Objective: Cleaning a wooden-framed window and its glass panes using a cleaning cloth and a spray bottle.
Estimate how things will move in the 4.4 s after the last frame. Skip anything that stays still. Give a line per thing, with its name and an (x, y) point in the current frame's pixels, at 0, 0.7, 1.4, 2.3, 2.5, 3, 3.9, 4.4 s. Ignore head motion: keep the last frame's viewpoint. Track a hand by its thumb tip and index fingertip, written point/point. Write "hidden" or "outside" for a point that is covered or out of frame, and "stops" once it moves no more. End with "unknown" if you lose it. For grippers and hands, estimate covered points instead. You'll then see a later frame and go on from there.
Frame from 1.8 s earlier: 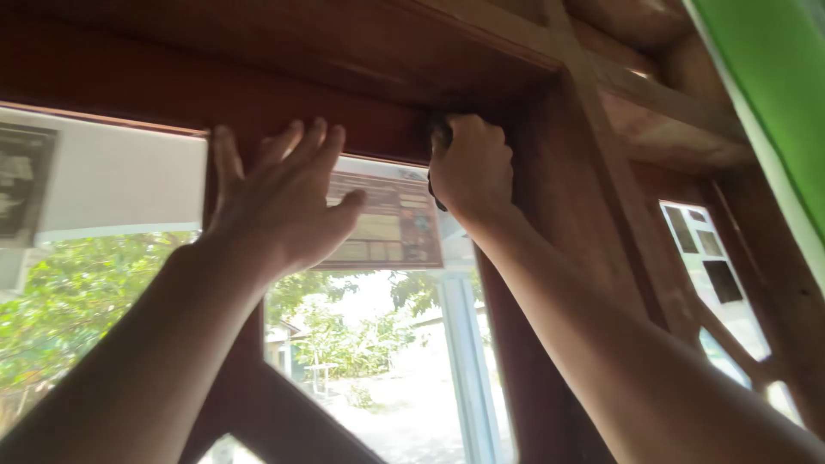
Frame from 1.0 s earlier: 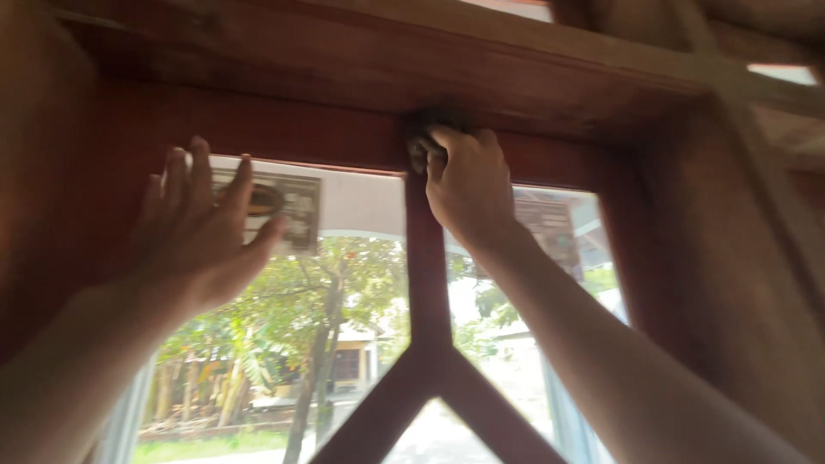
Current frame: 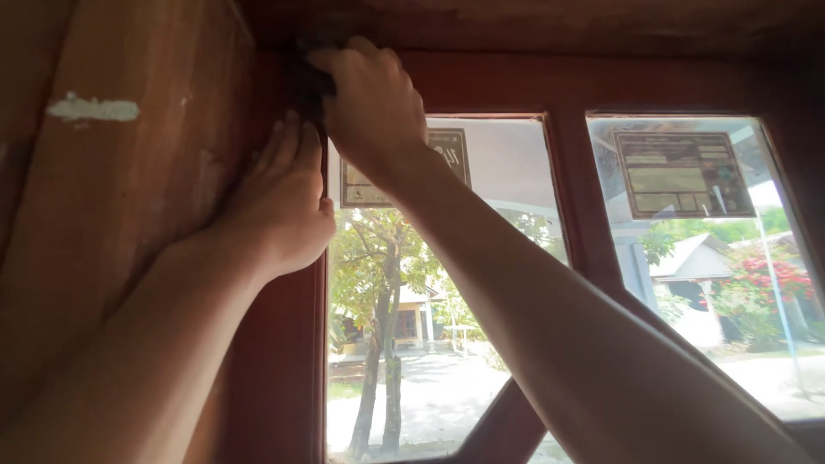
dark brown cleaning cloth: (309, 77) (284, 125) (253, 204) (155, 272) (150, 383) (166, 422) (340, 432) (373, 436)
left hand: (324, 199)/(301, 122) (332, 230)/(256, 123) (204, 217)/(210, 227) (107, 408)/(106, 354) (90, 432)/(98, 375) outside/(106, 424) (220, 441)/(216, 392) (302, 407)/(310, 371)
right hand: (341, 93)/(318, 58) (290, 158)/(267, 129) (272, 242)/(258, 224) (210, 323)/(166, 298) (212, 435)/(170, 398) outside/(209, 450) outside outside/(381, 460)

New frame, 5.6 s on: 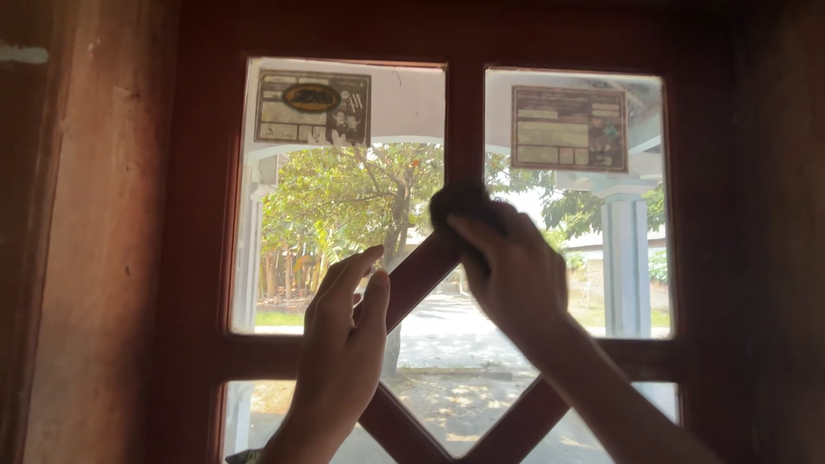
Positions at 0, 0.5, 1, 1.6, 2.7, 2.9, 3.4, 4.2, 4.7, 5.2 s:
dark brown cleaning cloth: (460, 213) (453, 206) (471, 66) (467, 133) (500, 96) (507, 104) (522, 253) (560, 290) (551, 280) (606, 340)
left hand: (382, 274)/(383, 247) (428, 226)/(419, 182) (454, 195)/(435, 148) (435, 145)/(427, 93) (487, 192)/(484, 144) (493, 211)/(489, 164) (478, 282)/(485, 232) (503, 307)/(517, 249) (514, 308)/(521, 259) (514, 295)/(518, 244)
right hand: (471, 252)/(461, 211) (457, 249)/(441, 215) (479, 89)/(470, 65) (478, 160)/(460, 141) (513, 111)/(497, 95) (519, 125)/(506, 98) (522, 286)/(515, 256) (568, 319)/(555, 286) (568, 316)/(541, 286) (606, 383)/(599, 350)

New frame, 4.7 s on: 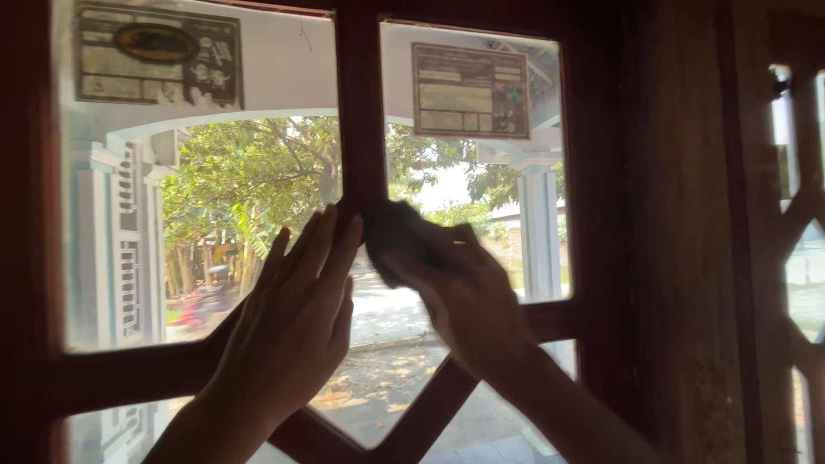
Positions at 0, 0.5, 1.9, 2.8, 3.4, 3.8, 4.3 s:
dark brown cleaning cloth: (400, 241) (469, 303) (466, 344) (531, 312) (549, 132) (556, 152) (439, 388)
left hand: (348, 285)/(351, 219) (346, 268)/(343, 198) (439, 319)/(453, 248) (495, 350)/(501, 274) (521, 248)/(524, 178) (487, 282)/(492, 209) (416, 368)/(438, 275)
right hand: (423, 283)/(387, 251) (470, 353)/(461, 318) (470, 399)/(453, 370) (540, 349)/(541, 307) (548, 157)/(551, 126) (558, 182)/(556, 147) (449, 434)/(434, 406)

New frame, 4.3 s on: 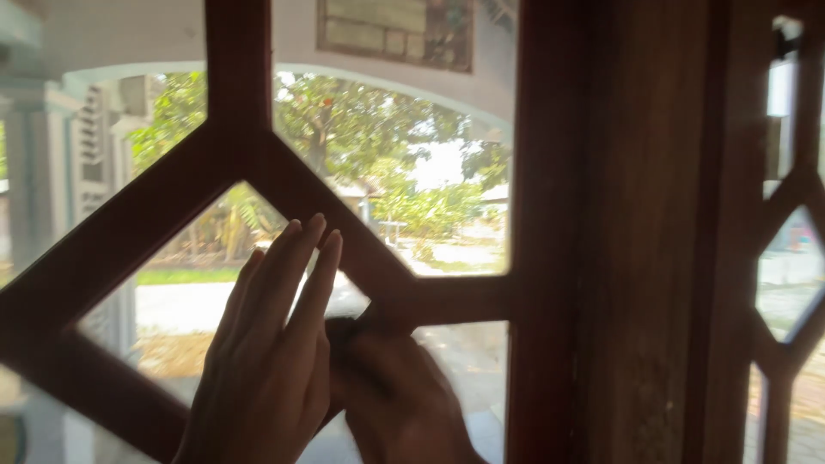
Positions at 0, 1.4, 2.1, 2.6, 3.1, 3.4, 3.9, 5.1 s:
dark brown cleaning cloth: (348, 351) (9, 455) outside outside outside outside outside outside
left hand: (313, 329)/(330, 237) outside outside outside outside outside outside outside
right hand: (357, 395)/(336, 366) outside outside outside outside outside outside outside

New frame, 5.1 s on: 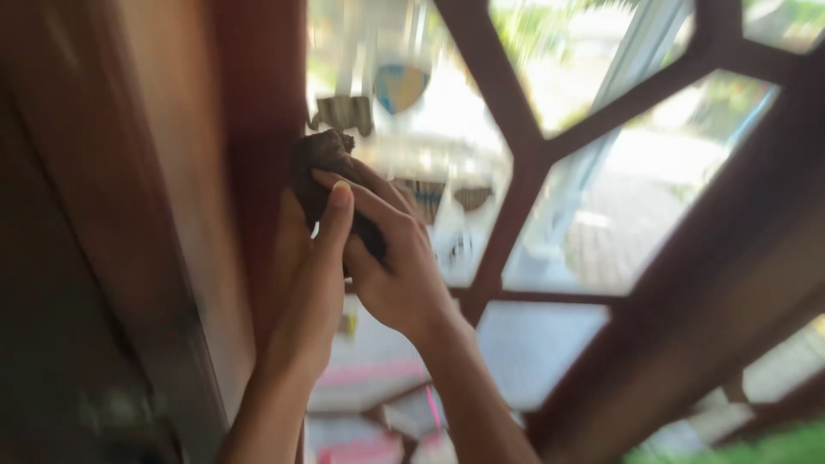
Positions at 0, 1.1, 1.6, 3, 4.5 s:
dark brown cleaning cloth: (333, 187) outside outside (541, 178) (448, 138)
pink spray bottle: hidden outside outside (654, 289) (599, 342)
left hand: (338, 190)/(327, 154) outside outside (578, 145)/(547, 118) (477, 104)/(451, 88)
right hand: (353, 239)/(324, 173) outside outside (661, 196)/(671, 157) (567, 246)/(562, 254)

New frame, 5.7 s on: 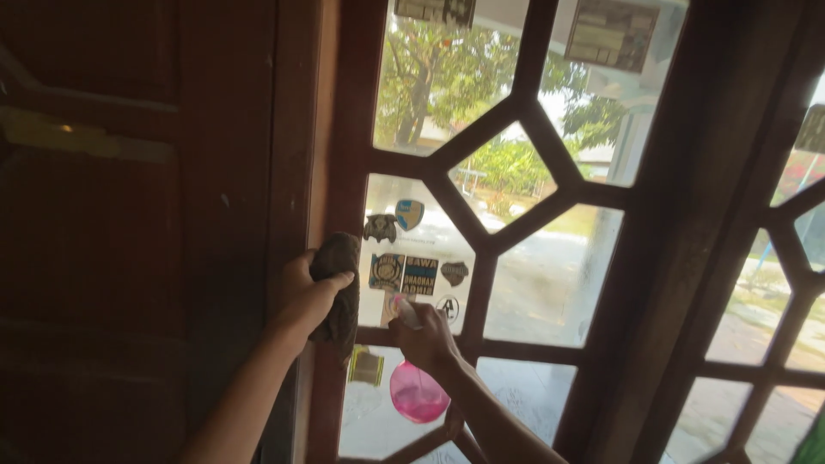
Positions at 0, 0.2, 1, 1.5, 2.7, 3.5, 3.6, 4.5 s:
dark brown cleaning cloth: (338, 290) (336, 308) (447, 394) (545, 421) (616, 423) outside outside outside
pink spray bottle: (416, 376) (431, 410) outside outside outside outside outside outside
left hand: (350, 276)/(338, 263) (351, 290)/(342, 277) (463, 374)/(442, 361) (561, 402)/(532, 388) (639, 397)/(596, 372) outside outside outside
right hand: (397, 322)/(397, 327) (399, 346)/(406, 355) (520, 440)/(519, 433) (629, 459)/(629, 462) (685, 428)/(682, 421) outside outside outside

